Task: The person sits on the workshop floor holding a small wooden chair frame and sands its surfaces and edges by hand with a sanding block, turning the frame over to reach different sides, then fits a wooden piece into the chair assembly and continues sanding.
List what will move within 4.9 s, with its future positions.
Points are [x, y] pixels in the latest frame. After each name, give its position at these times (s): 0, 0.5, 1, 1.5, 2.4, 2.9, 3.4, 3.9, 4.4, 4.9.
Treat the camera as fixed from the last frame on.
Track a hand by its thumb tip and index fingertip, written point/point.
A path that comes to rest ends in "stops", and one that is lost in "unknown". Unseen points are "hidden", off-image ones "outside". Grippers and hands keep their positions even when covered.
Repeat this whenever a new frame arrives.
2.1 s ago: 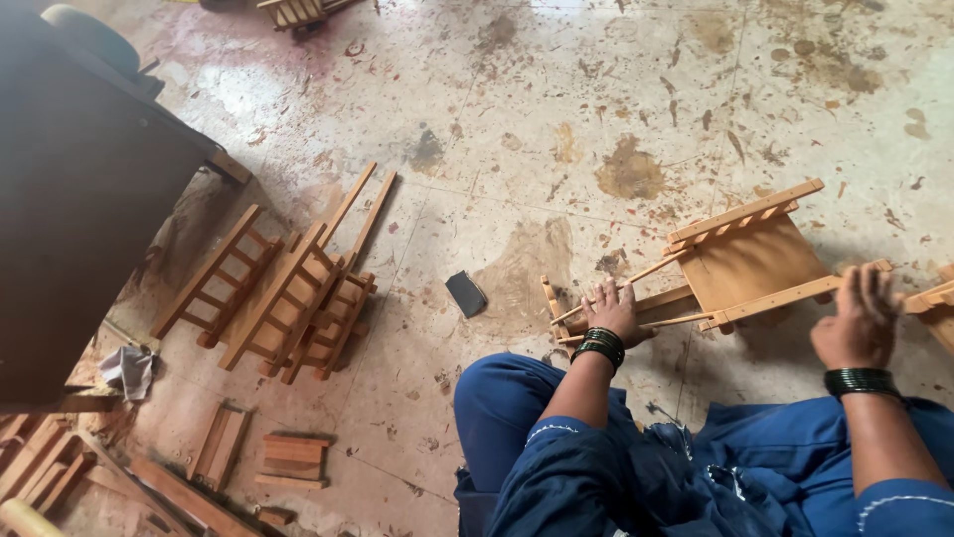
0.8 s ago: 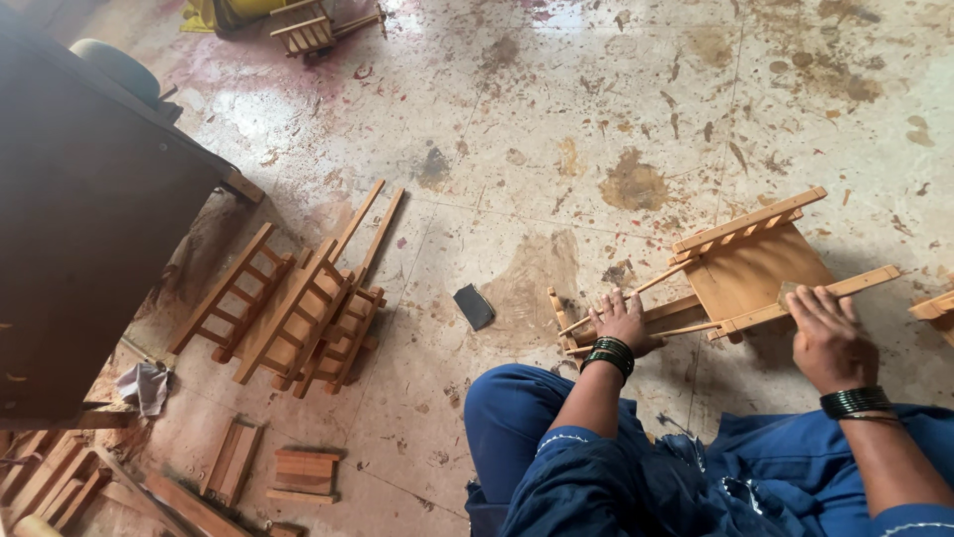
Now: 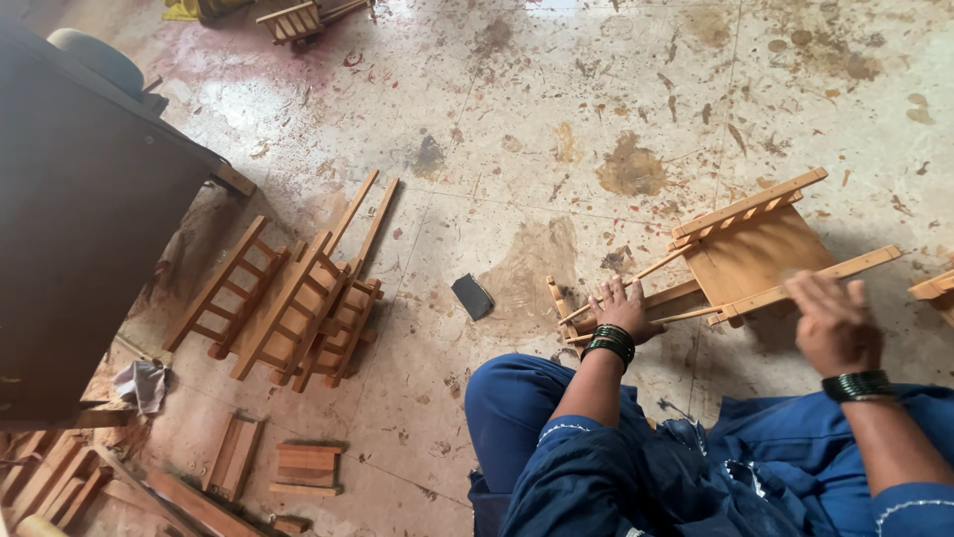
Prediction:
small tan sandpaper piece: [806, 273] [838, 266] [776, 281] [820, 272] [815, 274] [812, 276] [790, 279] [794, 278] [818, 271] [813, 270]
left hand: [673, 329]/[635, 274] [673, 332]/[640, 278] [671, 333]/[645, 288] stops
right hand: [820, 309]/[798, 280] [832, 303]/[830, 267] [822, 313]/[791, 280] [825, 291]/[807, 281] [822, 295]/[816, 282] [816, 304]/[796, 285] [806, 299]/[794, 280] [808, 304]/[794, 280] [822, 300]/[806, 274] [821, 308]/[795, 270]

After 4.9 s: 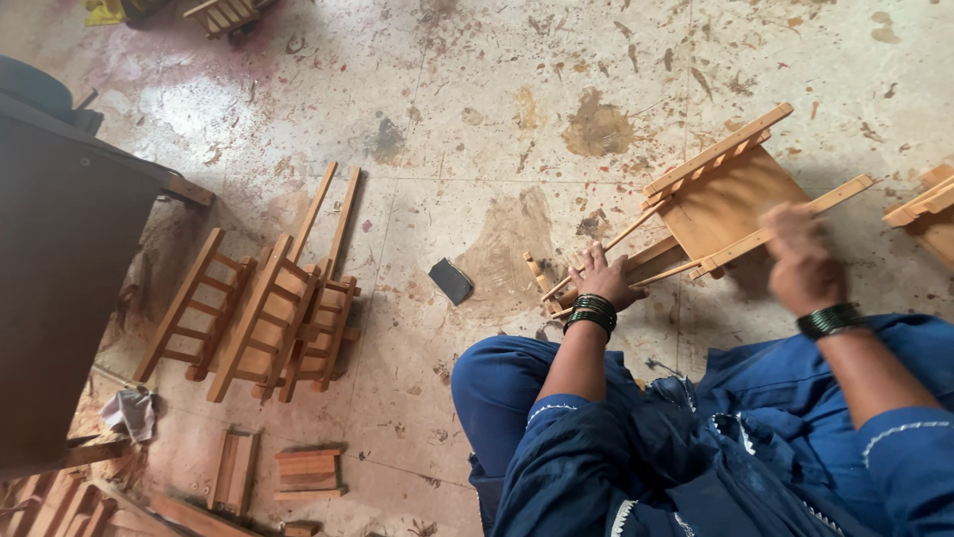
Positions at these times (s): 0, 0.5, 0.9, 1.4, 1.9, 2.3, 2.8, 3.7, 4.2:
small wooden chair-like frame with long rods: [711, 213] [712, 214] [710, 213] [711, 211] [710, 211] [711, 212] [712, 213] [770, 247] [789, 293]
small tan sandpaper piece: [785, 212] [780, 211] [783, 209] [761, 219] [779, 210] [757, 223] [731, 237] hidden hidden
left hand: [651, 295]/[625, 252] [651, 295]/[626, 254] [650, 295]/[626, 251] [649, 295]/[625, 253] [650, 295]/[625, 253] [650, 295]/[625, 251] [653, 289]/[629, 246] [556, 249]/[552, 252] [545, 263]/[549, 280]
right hand: [795, 249]/[766, 213] [790, 242]/[780, 212] [794, 242]/[779, 217] [779, 242]/[763, 221] [789, 237]/[773, 215] [790, 240]/[763, 216] [770, 249]/[737, 229] [845, 283]/[826, 277] outside

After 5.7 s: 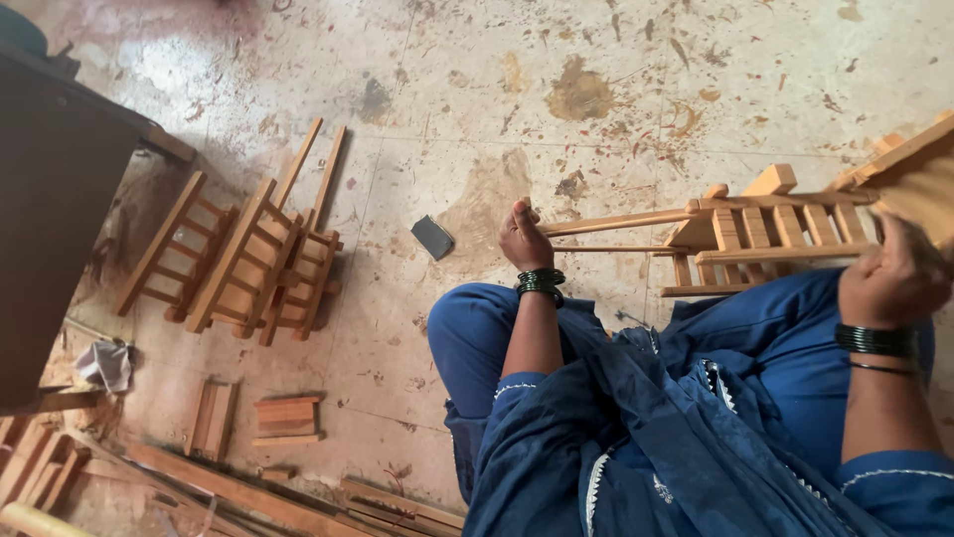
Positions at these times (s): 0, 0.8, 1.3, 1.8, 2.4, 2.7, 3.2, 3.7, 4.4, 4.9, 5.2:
small wooden chair-like frame with long rods: [730, 239] [719, 250] [722, 247] [723, 248] [727, 258] [730, 253] [727, 254] [713, 247] stops
small tan sandpaper piece: [872, 225] [836, 240] [814, 249] hidden hidden hidden [706, 313] [727, 298] [754, 280] [708, 277] [751, 276]
left hand: [515, 197]/[535, 211] [503, 206]/[526, 202] [504, 202]/[527, 198] [503, 202]/[526, 195] [498, 214]/[522, 207] [494, 213]/[518, 207] [495, 213]/[517, 204] [499, 205]/[524, 193] [500, 196]/[522, 186] stops
right hand: [883, 250]/[866, 222] [800, 269]/[768, 234] [820, 255]/[827, 241] [733, 279]/[717, 269] [780, 256]/[773, 263] [699, 276]/[695, 275] [730, 316]/[709, 313] [762, 245]/[748, 229] [761, 290]/[749, 282] [727, 286]/[717, 277] [888, 263]/[874, 255]

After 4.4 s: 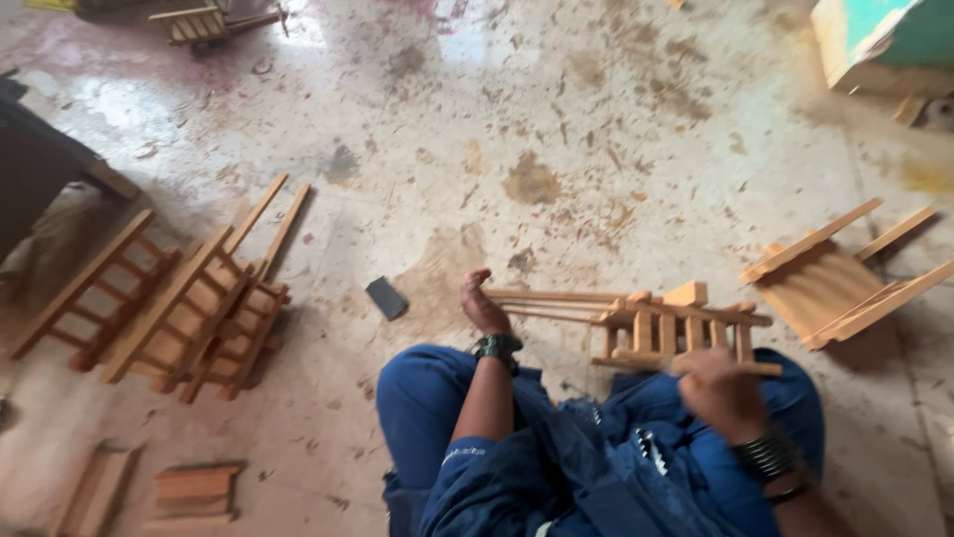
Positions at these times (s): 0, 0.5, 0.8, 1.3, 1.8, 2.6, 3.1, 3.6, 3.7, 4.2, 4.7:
small tan sandpaper piece: [686, 362] [647, 358] [682, 359] [741, 360] hidden hidden hidden hidden hidden hidden hidden
right hand: [691, 372]/[681, 365] [663, 367]/[654, 359] [790, 354]/[778, 347] [732, 365]/[746, 337] [736, 370]/[740, 359] [657, 353]/[642, 341] [649, 349]/[642, 347] [638, 337]/[625, 333] [659, 311]/[649, 307] [605, 306]/[606, 308] [625, 314]/[613, 322]

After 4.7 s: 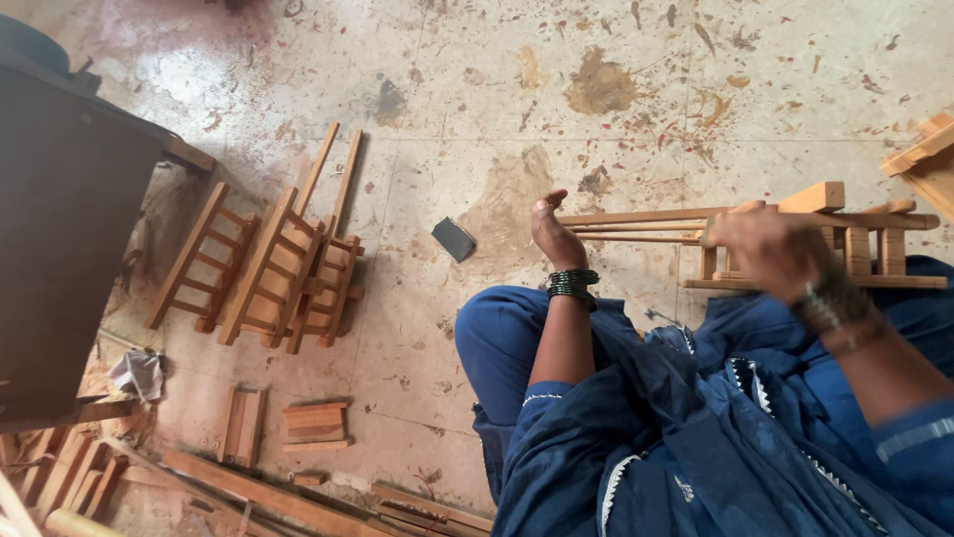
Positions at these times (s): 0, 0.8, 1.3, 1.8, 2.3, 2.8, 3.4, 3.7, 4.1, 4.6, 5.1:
small tan sandpaper piece: hidden hidden [868, 176] [894, 185] [878, 171] [886, 170] [895, 168] hidden hidden hidden hidden
right hand: [729, 230]/[714, 240] [846, 186]/[835, 186] [882, 187]/[877, 184] [910, 191]/[905, 184] [884, 183]/[877, 182] [863, 195]/[848, 194] [888, 180]/[885, 183] [784, 270]/[775, 264] [811, 265]/[808, 266] [888, 277]/[879, 271] [917, 268]/[910, 257]

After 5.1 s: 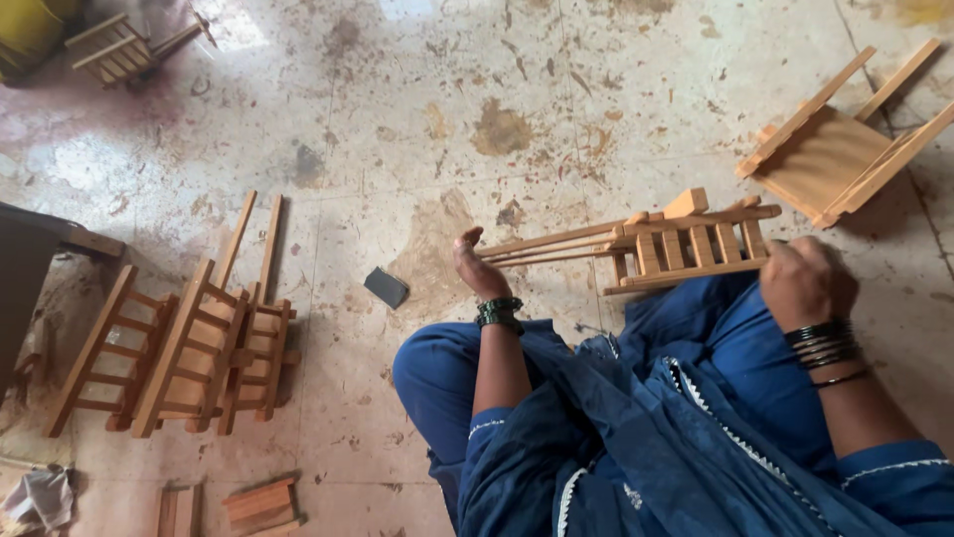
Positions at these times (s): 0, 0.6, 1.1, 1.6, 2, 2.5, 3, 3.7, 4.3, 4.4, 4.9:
small wooden chair-like frame with long rods: [660, 249] [658, 245] [662, 252] [665, 251] [663, 247] [659, 244] [645, 209] [609, 175] stops
small tan sandpaper piece: hidden hidden hidden hidden hidden [691, 282] [712, 226] [738, 159] [655, 213] [638, 224] [732, 151]
left hand: [454, 238]/[475, 222] [453, 241]/[477, 227] [452, 244]/[475, 230] [449, 250]/[471, 235] [449, 250]/[469, 234] [449, 240]/[449, 229] [475, 210]/[466, 220] [470, 219]/[472, 231] [472, 223]/[464, 219] [473, 225]/[461, 222] [486, 229]/[461, 229]
right hand: [770, 251]/[764, 243] [663, 262]/[654, 259] [697, 225]/[701, 233] [694, 259]/[691, 265] [773, 228]/[766, 239] [689, 281]/[693, 270] [685, 205]/[686, 219] [743, 156]/[736, 153] [701, 185]/[698, 185] [634, 210]/[635, 213] [740, 159]/[733, 138]

